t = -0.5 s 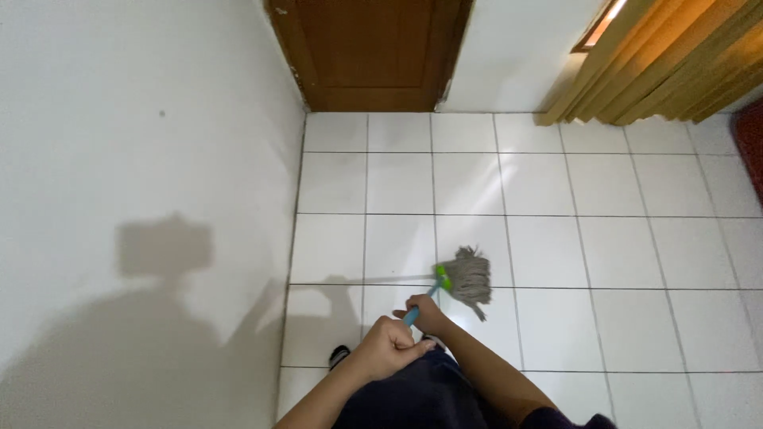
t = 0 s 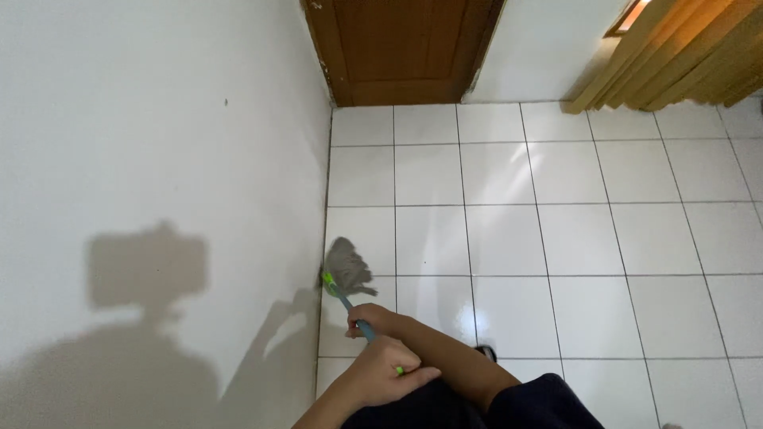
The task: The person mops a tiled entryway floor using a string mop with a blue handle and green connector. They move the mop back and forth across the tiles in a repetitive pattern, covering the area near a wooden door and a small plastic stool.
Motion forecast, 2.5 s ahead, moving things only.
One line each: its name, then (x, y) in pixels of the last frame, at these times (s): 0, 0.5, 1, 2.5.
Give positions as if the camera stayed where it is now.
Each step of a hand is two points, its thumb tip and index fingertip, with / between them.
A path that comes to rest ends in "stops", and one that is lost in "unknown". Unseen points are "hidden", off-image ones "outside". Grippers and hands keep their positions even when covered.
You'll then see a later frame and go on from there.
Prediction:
string mop with blue handle: (334, 286) (428, 294) (544, 296) (394, 373)
left hand: (434, 374)/(396, 385) (479, 382)/(444, 390) (556, 381)/(515, 382) outside
right hand: (348, 338)/(353, 330) (407, 334)/(424, 339) (497, 331)/(508, 335) (387, 415)/(407, 410)

